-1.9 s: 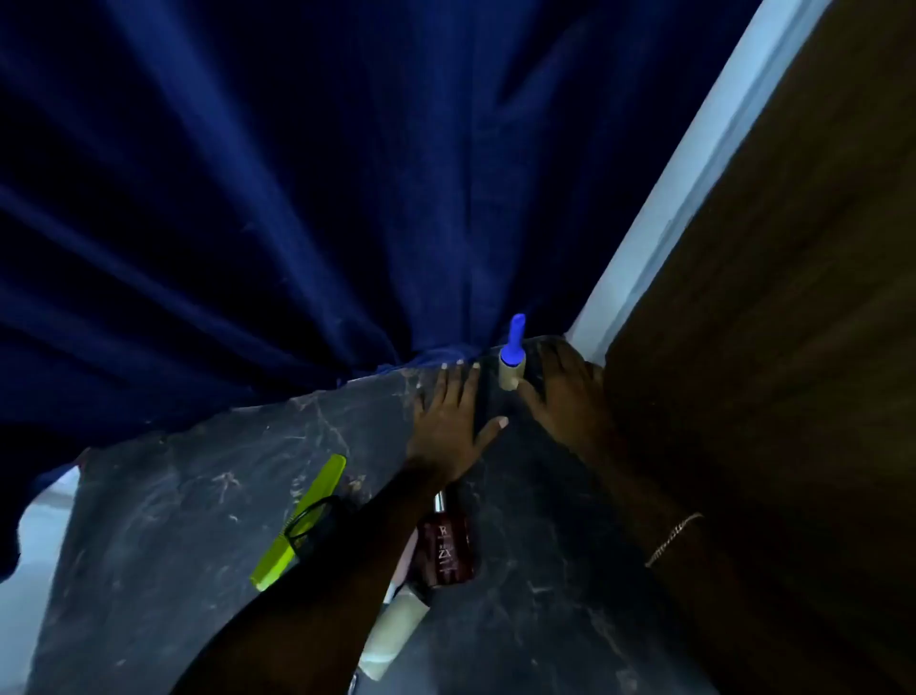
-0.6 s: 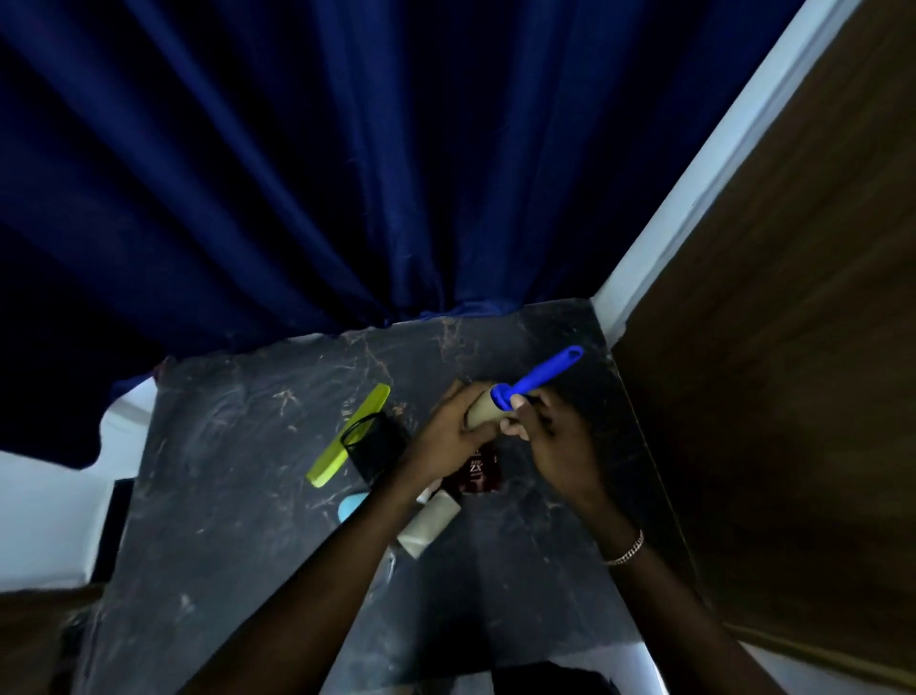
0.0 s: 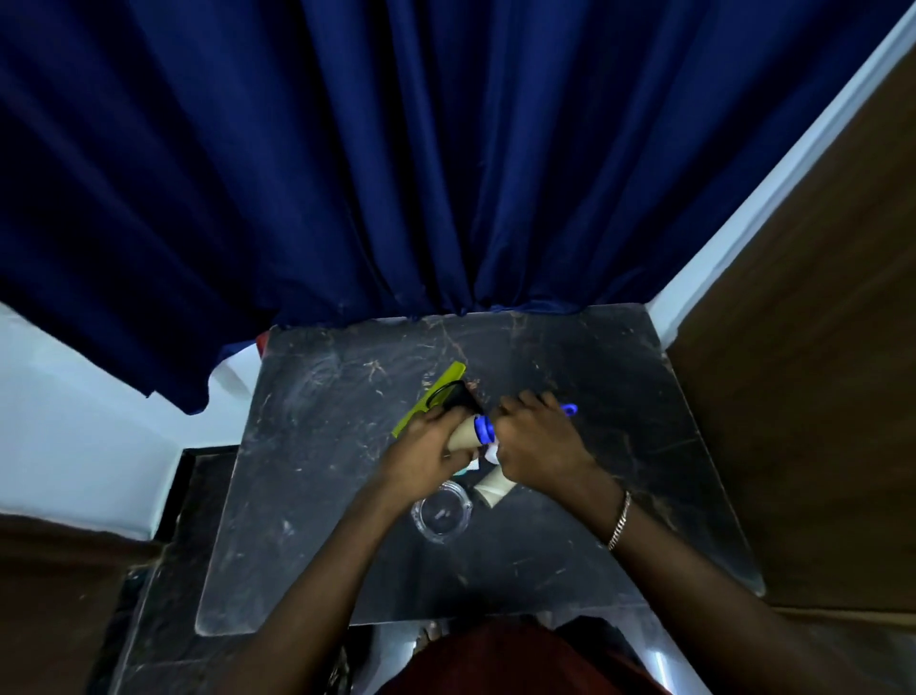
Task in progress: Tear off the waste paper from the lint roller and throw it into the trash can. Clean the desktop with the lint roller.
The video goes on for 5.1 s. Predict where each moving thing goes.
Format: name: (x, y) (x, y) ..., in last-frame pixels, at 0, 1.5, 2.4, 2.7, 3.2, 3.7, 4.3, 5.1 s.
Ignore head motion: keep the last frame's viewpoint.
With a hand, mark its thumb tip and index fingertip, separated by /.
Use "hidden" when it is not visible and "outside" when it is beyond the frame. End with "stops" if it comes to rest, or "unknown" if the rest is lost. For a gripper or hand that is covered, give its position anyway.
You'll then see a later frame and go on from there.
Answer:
blue lint roller handle: (490, 428) (339, 561) outside outside (312, 671) outside outside (492, 536)
used brown paper roll: (461, 434) (227, 642) outside outside outside outside hidden hidden
left hand: (475, 454)/(472, 421) (253, 662)/(224, 634) outside outside outside outside outside (416, 573)/(379, 507)
right hand: (504, 446)/(502, 430) (359, 569)/(360, 549) outside outside (321, 689)/(324, 688) outside outside (477, 547)/(497, 564)

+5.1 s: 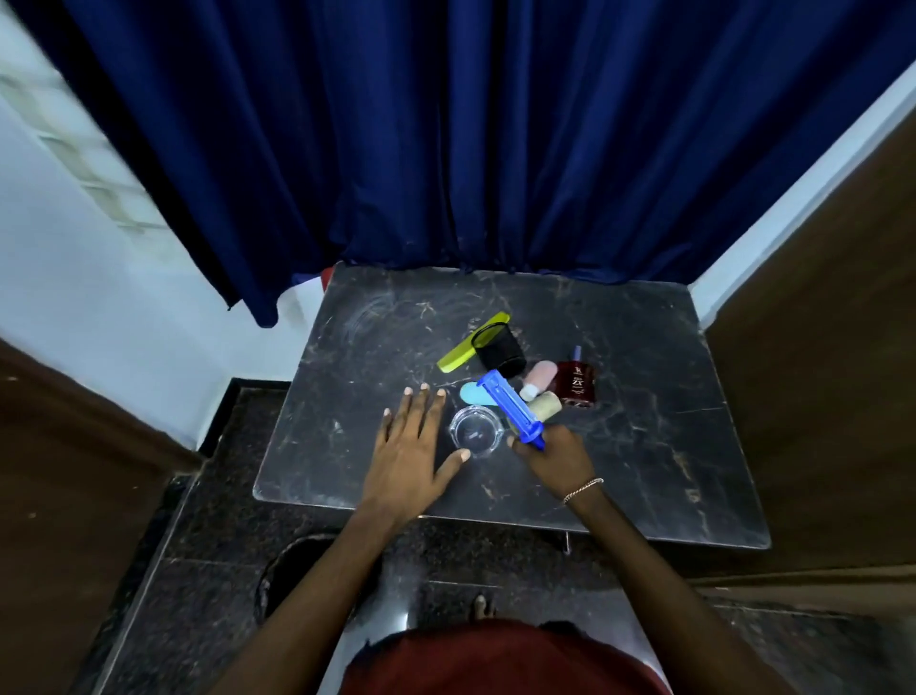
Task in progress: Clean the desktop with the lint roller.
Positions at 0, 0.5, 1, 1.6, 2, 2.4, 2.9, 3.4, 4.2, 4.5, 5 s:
blue lint roller handle: (531, 431) (576, 404) (605, 417) (623, 421) (619, 417) (632, 396) (641, 368) (611, 381) (640, 419) (633, 467) (712, 526)
cream lint refill roll: (542, 408) (542, 408) (540, 410) (546, 415) (538, 412) (543, 387) (545, 368) (569, 383) (587, 409) (592, 446) (704, 498)
left hand: (463, 446)/(436, 392) (520, 414)/(503, 369) (532, 420)/(524, 396) (547, 421)/(535, 398) (542, 419)/(533, 393) (550, 386)/(548, 369) (559, 361)/(560, 349) (587, 375)/(582, 367) (608, 408)/(599, 378) (597, 438)/(587, 394) (545, 470)/(540, 444)
right hand: (515, 443)/(531, 457) (560, 416)/(573, 430) (589, 427)/(601, 439) (612, 431)/(623, 440) (611, 426)/(621, 438) (626, 406)/(633, 401) (646, 381)/(653, 369) (615, 389)/(614, 380) (616, 442)/(632, 431) (610, 464)/(616, 455) (695, 522)/(725, 519)

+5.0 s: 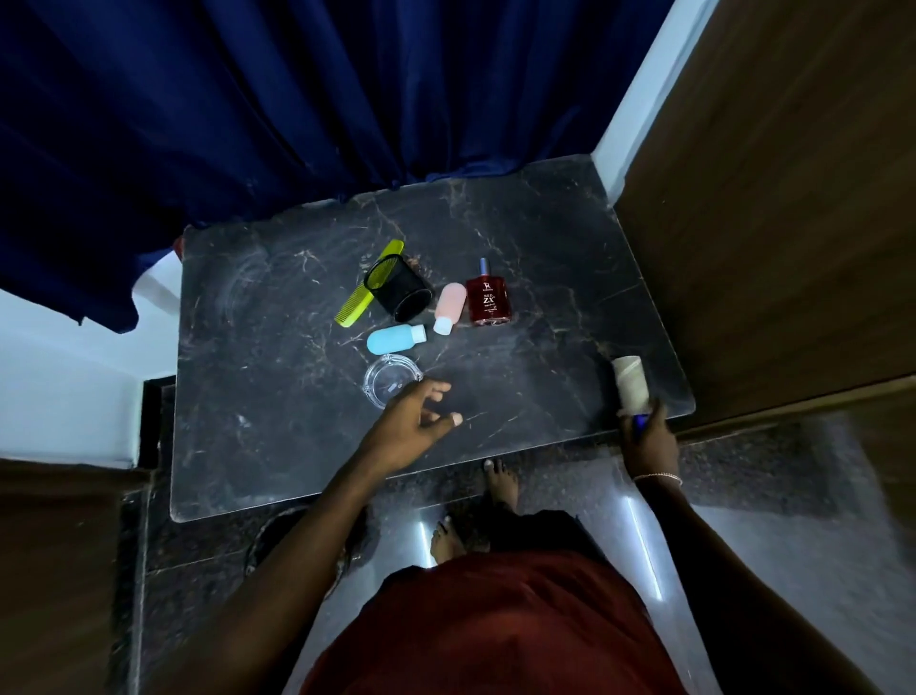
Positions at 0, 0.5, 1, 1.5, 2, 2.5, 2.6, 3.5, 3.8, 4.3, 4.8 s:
blue lint roller handle: (638, 414) (605, 431) (571, 438) (507, 442) (653, 419) (543, 417) (508, 430) (601, 400) (663, 402) (541, 409) (516, 418)
cream lint refill roll: (631, 384) (601, 399) (564, 407) (486, 419) (657, 388) (532, 388) (493, 402) (594, 369) (663, 372) (528, 380) (500, 390)
left hand: (459, 416)/(451, 388) (445, 442)/(440, 415) (447, 451)/(442, 427) (442, 452)/(434, 429) (446, 437)/(439, 414) (443, 440)/(436, 423) (441, 440)/(435, 423) (452, 435)/(439, 397) (452, 437)/(434, 389) (442, 434)/(422, 385) (440, 439)/(420, 391)
right hand: (621, 416)/(649, 404) (594, 455)/(620, 427) (570, 451)/(578, 464) (508, 460)/(522, 459) (646, 426)/(643, 446) (541, 428)/(550, 442) (506, 445)/(523, 450) (600, 413)/(607, 432) (659, 418)/(661, 442) (542, 426)/(553, 444) (521, 435)/(537, 444)

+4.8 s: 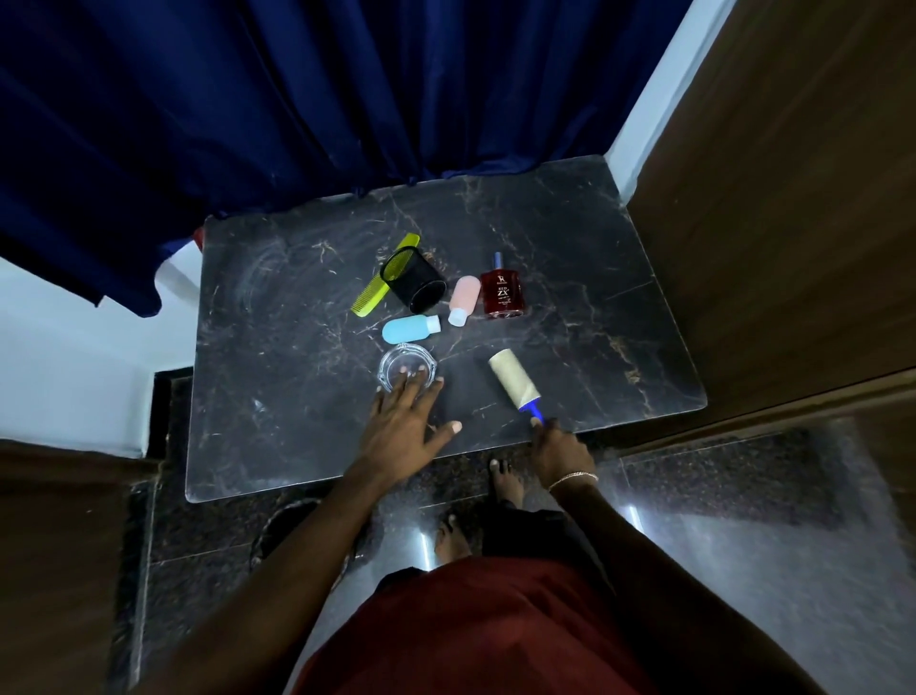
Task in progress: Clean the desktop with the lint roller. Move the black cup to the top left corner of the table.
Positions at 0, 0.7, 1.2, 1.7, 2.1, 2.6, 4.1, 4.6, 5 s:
blue lint roller handle: (530, 406) (541, 364) (480, 324) (514, 224) (547, 175) (566, 139) (561, 152) stops
cream lint refill roll: (514, 378) (524, 333) (461, 318) (499, 249) (531, 211) (550, 171) (554, 178) stops
left hand: (456, 421)/(436, 376) (458, 399)/(454, 338) (450, 341)/(458, 297) (511, 261)/(495, 238) (535, 209)/(528, 194) (555, 171)/(550, 159) (532, 180)/(516, 155) (475, 237)/(451, 217) (408, 272)/(381, 277)
right hand: (535, 422)/(549, 432) (546, 385)/(556, 403) (505, 334)/(520, 318) (519, 243)/(534, 212) (535, 199)/(546, 176) (555, 135)/(559, 137) (580, 154)/(593, 119) (530, 238)/(538, 205) (449, 262)/(454, 246)

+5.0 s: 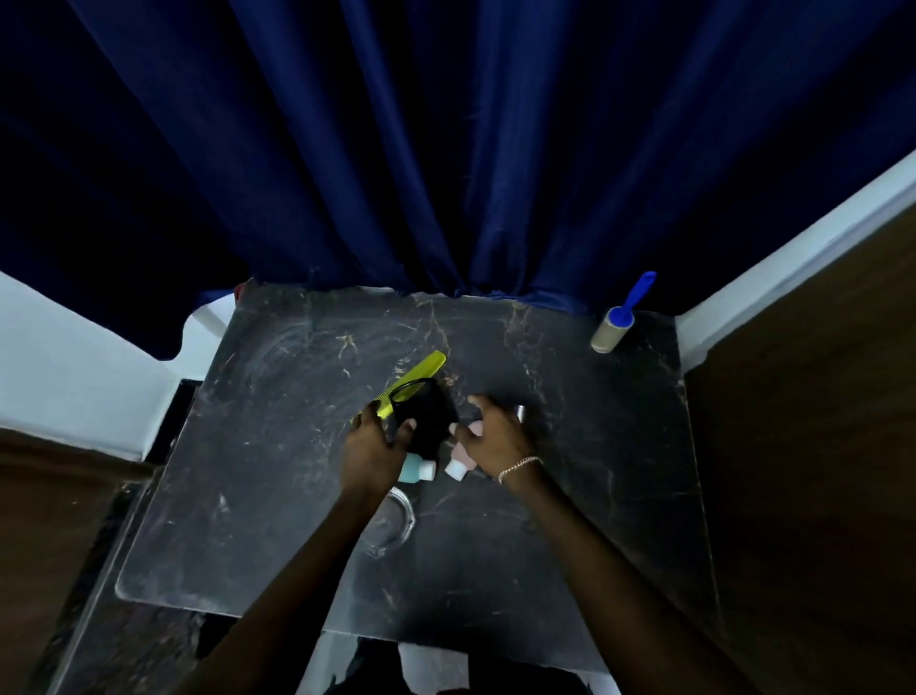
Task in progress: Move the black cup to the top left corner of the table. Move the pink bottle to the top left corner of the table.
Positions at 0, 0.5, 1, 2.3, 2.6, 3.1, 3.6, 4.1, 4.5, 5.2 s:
black mesh cup: (422, 416) (406, 404) (283, 324) (265, 305) stops
pink bottle: (465, 450) (465, 450) (465, 450) (465, 450) (465, 450) (465, 450) (465, 450) (471, 443) (463, 425) (327, 377)
left hand: (409, 421)/(382, 412) (398, 404)/(389, 411) (265, 347)/(251, 319) (243, 332)/(230, 302) (240, 332)/(232, 313) (287, 406)/(269, 375) (429, 426)/(419, 402) (455, 434)/(457, 438) (447, 430)/(451, 431) (311, 393)/(310, 385)
right hand: (455, 427)/(469, 401) (405, 403)/(414, 401) (286, 350)/(298, 323) (268, 324)/(283, 290) (271, 327)/(296, 284) (337, 417)/(364, 369) (469, 454)/(486, 437) (469, 450)/(490, 440) (465, 436)/(473, 431) (326, 399)/(335, 386)

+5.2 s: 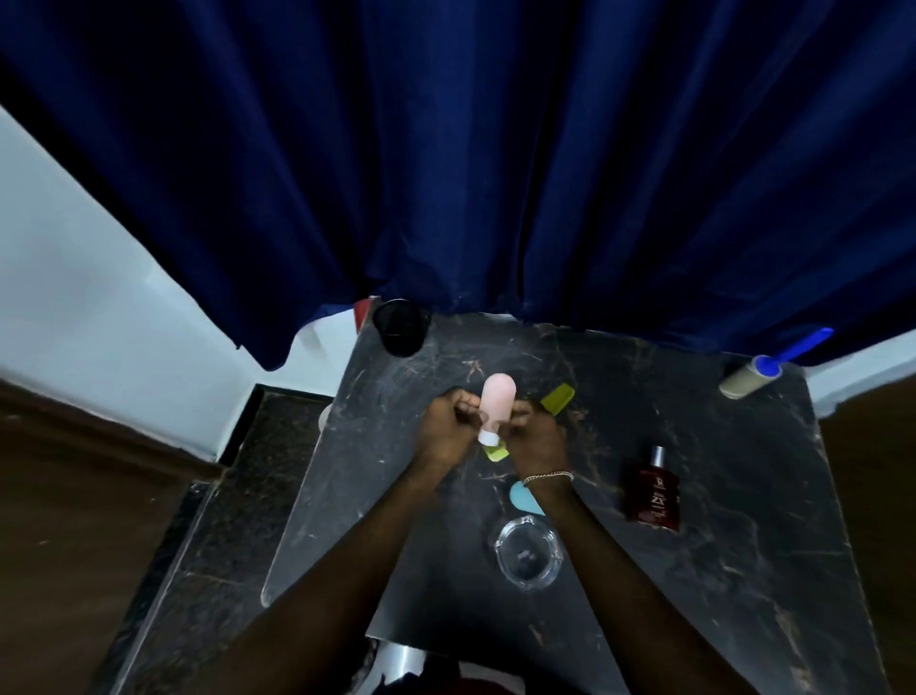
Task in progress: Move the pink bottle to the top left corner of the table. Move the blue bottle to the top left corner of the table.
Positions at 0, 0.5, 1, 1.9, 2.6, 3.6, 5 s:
pink bottle: (495, 406) (412, 388) (379, 370) stops
light blue bottle: (528, 499) (528, 499) (528, 499) (528, 499) (528, 499) (544, 499) (452, 433)
left hand: (479, 421)/(476, 412) (395, 404)/(398, 395) (370, 380)/(366, 370) (367, 391)/(360, 370) (396, 446)/(389, 416) (538, 484)/(519, 479) (441, 429)/(438, 430)
right hand: (497, 428)/(504, 416) (418, 402)/(429, 395) (385, 377)/(395, 370) (389, 387)/(394, 370) (438, 446)/(457, 412) (570, 501)/(578, 481) (463, 459)/(475, 450)

